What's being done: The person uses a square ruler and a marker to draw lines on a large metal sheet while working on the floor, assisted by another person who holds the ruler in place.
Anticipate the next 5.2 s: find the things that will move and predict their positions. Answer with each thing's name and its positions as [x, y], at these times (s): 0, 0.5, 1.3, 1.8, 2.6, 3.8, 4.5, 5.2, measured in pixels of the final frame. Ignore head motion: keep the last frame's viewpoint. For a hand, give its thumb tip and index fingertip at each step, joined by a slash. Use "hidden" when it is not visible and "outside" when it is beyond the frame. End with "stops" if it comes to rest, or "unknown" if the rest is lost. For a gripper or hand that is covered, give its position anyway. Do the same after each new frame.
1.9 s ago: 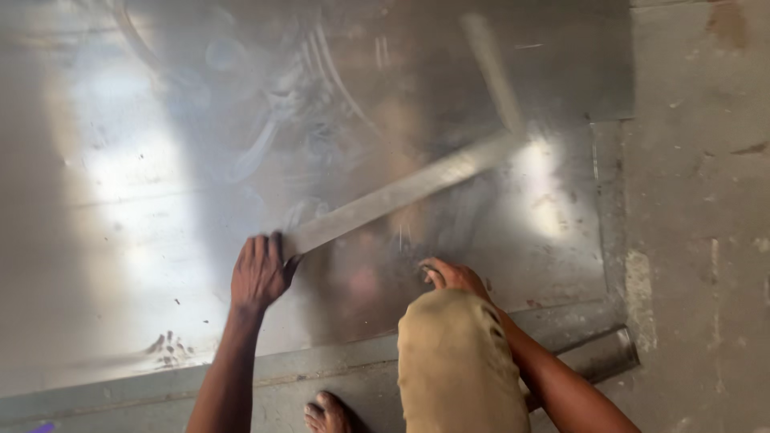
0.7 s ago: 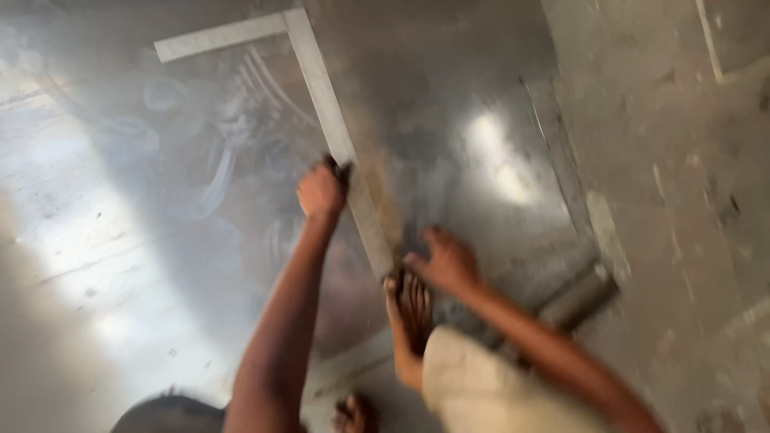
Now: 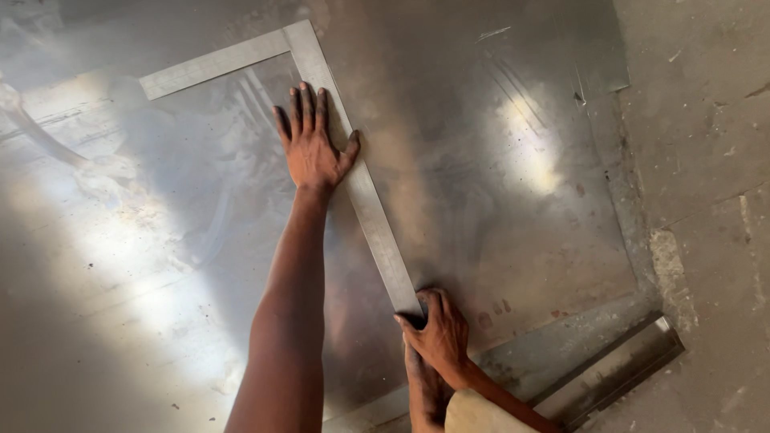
L-shaped steel square ruler: [348, 150] [359, 177] [349, 160] [347, 161] [347, 157] [376, 234] [384, 223] [379, 224]
left hand: [357, 133]/[318, 87] [362, 138]/[322, 100] [359, 137]/[320, 90] [356, 133]/[326, 87] [348, 130]/[326, 88] [384, 205]/[354, 167] [399, 218]/[371, 179] [391, 219]/[367, 181]
right hand: [398, 319]/[423, 295] [402, 321]/[426, 297] [419, 294]/[430, 269] [385, 106]/[387, 80] [425, 290]/[414, 265] [423, 385]/[451, 348] [424, 368]/[449, 349] [423, 371]/[446, 348]

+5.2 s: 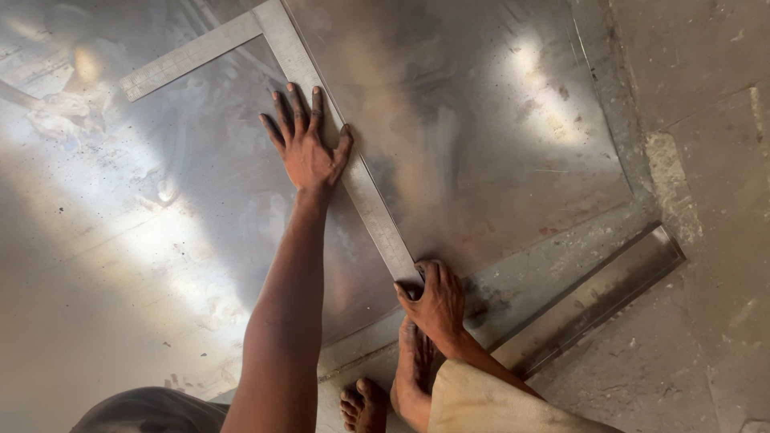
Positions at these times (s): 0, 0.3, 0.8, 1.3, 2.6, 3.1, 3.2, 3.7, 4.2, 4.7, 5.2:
L-shaped steel square ruler: [337, 135] [336, 137] [340, 142] [343, 145] [345, 153] [352, 162] [350, 164] [326, 142] [309, 109] [303, 96] [309, 96]
small thin metal scriber: hidden hidden hidden hidden hidden hidden hidden [395, 265] [395, 254] [390, 244] [388, 243]
left hand: [348, 128]/[317, 86] [353, 132]/[321, 88] [351, 128]/[321, 85] [350, 128]/[320, 86] [350, 124]/[320, 82] [353, 130]/[323, 88] [352, 132]/[321, 88] [329, 115]/[295, 69] [316, 88]/[267, 41] [308, 71]/[265, 24] [308, 65]/[262, 18]
right hand: [397, 288]/[421, 265] [396, 289]/[421, 265] [397, 288]/[421, 264] [397, 287]/[421, 264] [414, 232]/[399, 205] [433, 277]/[417, 249] [447, 312]/[433, 287] [378, 295]/[398, 260] [374, 270]/[396, 240] [368, 260]/[390, 228] [370, 257]/[392, 228]

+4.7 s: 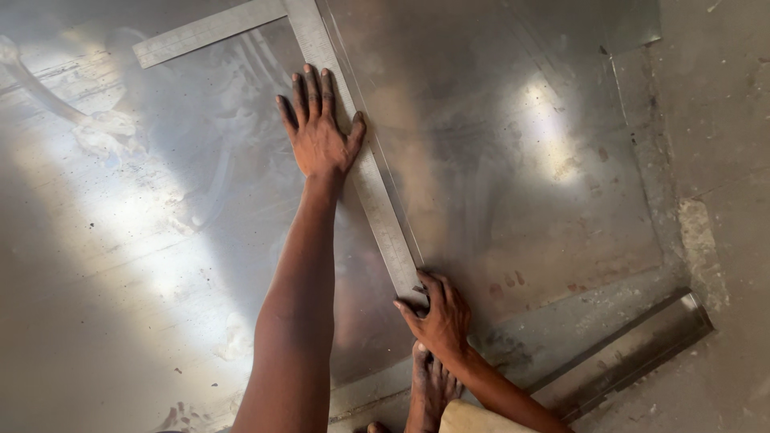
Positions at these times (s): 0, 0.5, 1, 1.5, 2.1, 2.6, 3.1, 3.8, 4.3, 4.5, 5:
L-shaped steel square ruler: [351, 138] [357, 139] [351, 132] [350, 135] [356, 143] [352, 133] [345, 126] [345, 127] [360, 148] [366, 172] [371, 188]
small thin metal scriber: [420, 290] [418, 289] [420, 289] [419, 292] [418, 291] [386, 163] [347, 9] [402, 173] [436, 274] [436, 289] [436, 323]
left hand: [359, 115]/[323, 68] [359, 109]/[320, 62] [358, 104]/[318, 55] [359, 109]/[322, 61] [374, 152]/[337, 110] [376, 151]/[338, 108] [362, 144]/[334, 105] [365, 146]/[337, 108] [370, 150]/[343, 112] [375, 179]/[347, 143] [391, 183]/[359, 143]
right hand: [397, 304]/[421, 273] [399, 302]/[424, 274] [397, 298]/[420, 274] [398, 301]/[421, 277] [398, 301]/[422, 277] [418, 287]/[431, 266] [360, 26]/outside [434, 256]/[415, 224] [449, 296]/[440, 268] [459, 308]/[463, 290] [415, 341]/[443, 316]

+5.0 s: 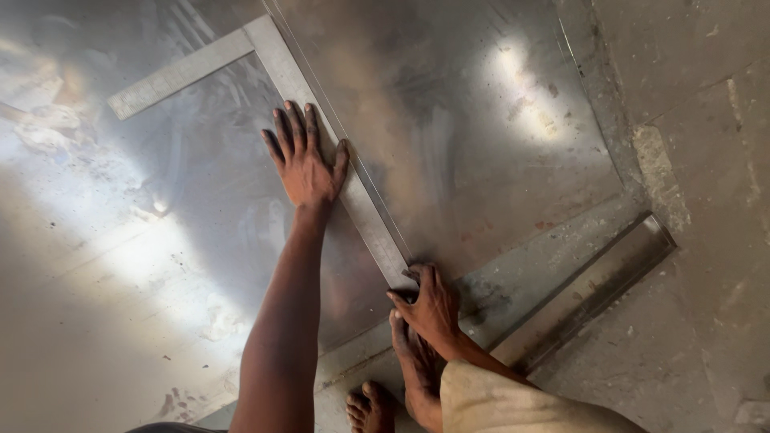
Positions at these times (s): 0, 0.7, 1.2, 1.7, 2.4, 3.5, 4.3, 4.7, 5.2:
L-shaped steel square ruler: [325, 147] [331, 147] [324, 143] [325, 144] [327, 145] [329, 148] [331, 149] [276, 133] [236, 96]
small thin metal scriber: [409, 274] [410, 275] [410, 275] [410, 276] [410, 275] hidden hidden [554, 122] [568, 115]
left hand: [343, 139]/[304, 101] [344, 142]/[303, 103] [342, 142]/[303, 102] [341, 141]/[303, 102] [343, 142]/[304, 103] [343, 139]/[304, 99] [343, 138]/[305, 98] [290, 159]/[244, 136] [264, 263]/[231, 253]
right hand: [390, 294]/[415, 267] [391, 292]/[411, 268] [391, 293]/[413, 268] [390, 292]/[411, 268] [391, 293]/[413, 267] [393, 209]/[375, 180] [461, 310]/[447, 288] [564, 124]/[577, 114] [567, 118]/[583, 115]

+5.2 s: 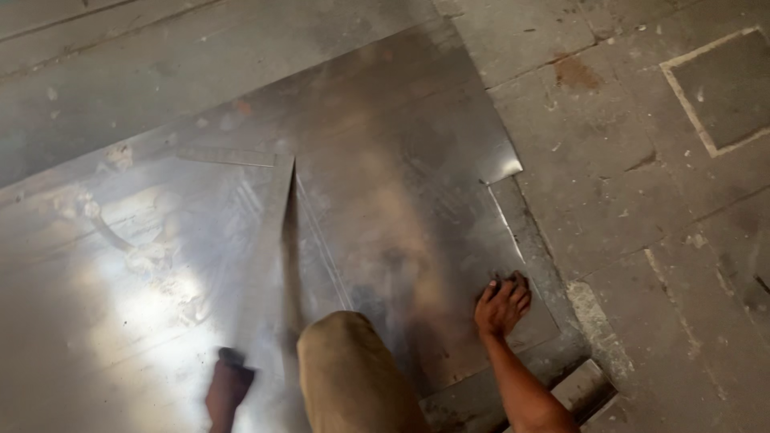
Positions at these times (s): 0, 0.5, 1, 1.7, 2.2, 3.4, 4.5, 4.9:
L-shaped steel square ruler: [265, 247] [245, 169] [408, 75] [450, 57] [460, 59] [471, 56] [477, 52] [479, 69]
small thin metal scriber: [496, 278] [499, 275] hidden hidden hidden hidden outside [483, 30]
left hand: [259, 370]/[237, 359] [186, 255]/[149, 253] [396, 151]/[391, 134] [342, 36]/[328, 19] [356, 41]/[346, 27] [364, 46]/[348, 37] [410, 37]/[400, 13] [463, 65]/[446, 22]
right hand: [494, 281]/[507, 279] [495, 279]/[508, 277] [502, 101]/[506, 89] [404, 7]/outside [435, 23]/[431, 5] [431, 15]/outside outside [470, 16]/[461, 0]

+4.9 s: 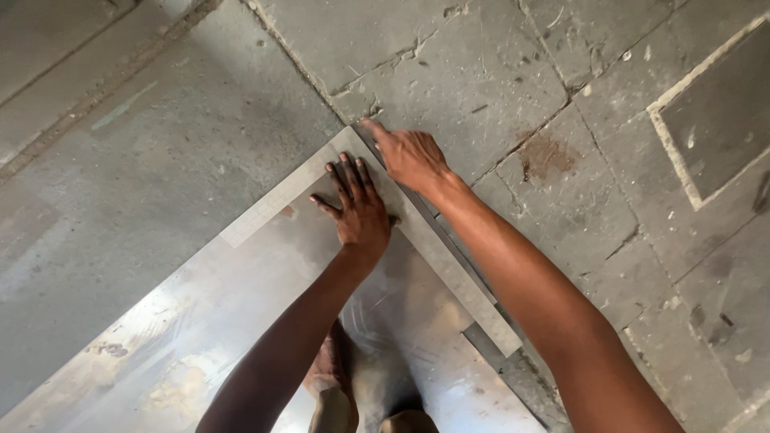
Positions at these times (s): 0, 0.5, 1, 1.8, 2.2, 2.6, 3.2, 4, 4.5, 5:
L-shaped steel square ruler: [423, 235] [423, 235] [397, 240] [396, 256] [311, 264] [264, 275] [264, 246] [259, 242] [244, 256] [352, 206]
small thin metal scriber: [415, 162] [489, 206] [551, 243] [531, 339] [486, 308] [437, 275] [333, 205] [340, 194] [354, 95] hidden
left hand: [398, 220]/[356, 159] [393, 210]/[355, 157] [343, 227]/[308, 199] [341, 308]/[342, 296] [354, 289]/[302, 270] [242, 340]/[202, 316] [163, 346]/[145, 324] [160, 343]/[144, 320] [188, 356]/[169, 330] [310, 311]/[309, 290]
right hand: [390, 144]/[370, 118] [465, 266]/[447, 245] [546, 243]/[560, 240] [528, 343]/[525, 340] [458, 385]/[464, 379] [417, 263]/[418, 241] [340, 209]/[340, 204] [347, 195]/[346, 194] [366, 106]/[352, 76] [348, 177]/[388, 128]

